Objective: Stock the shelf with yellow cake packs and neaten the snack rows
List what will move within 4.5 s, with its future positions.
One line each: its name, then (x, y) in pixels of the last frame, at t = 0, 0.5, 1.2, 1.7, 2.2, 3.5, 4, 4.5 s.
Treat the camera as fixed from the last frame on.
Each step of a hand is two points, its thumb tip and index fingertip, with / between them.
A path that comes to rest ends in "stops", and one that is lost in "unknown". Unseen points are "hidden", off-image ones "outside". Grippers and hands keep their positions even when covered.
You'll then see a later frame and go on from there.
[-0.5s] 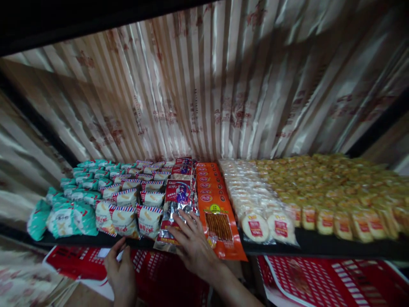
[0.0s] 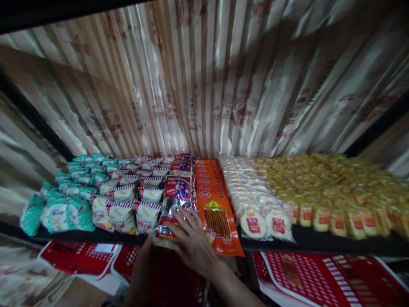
right hand: (178, 242)/(166, 224) (176, 242)/(166, 222) (169, 181)/(168, 177) (170, 174)/(172, 173) (170, 163)/(174, 164) (186, 165)/(187, 162) (183, 180)/(183, 173) (189, 181)/(191, 176)

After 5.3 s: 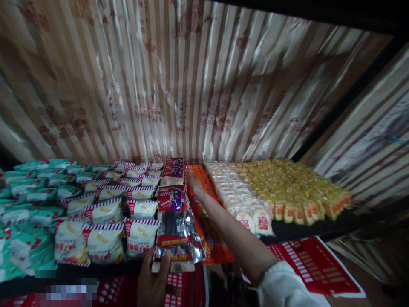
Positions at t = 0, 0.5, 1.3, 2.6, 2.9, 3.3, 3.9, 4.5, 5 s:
red and silver foil snack pack: (174, 223) (173, 223) (174, 226) (177, 224) (176, 226) (175, 227) (176, 226) (176, 227) (176, 233)
right hand: (190, 168)/(184, 171) (185, 159)/(181, 161) (163, 188)/(152, 188) unknown

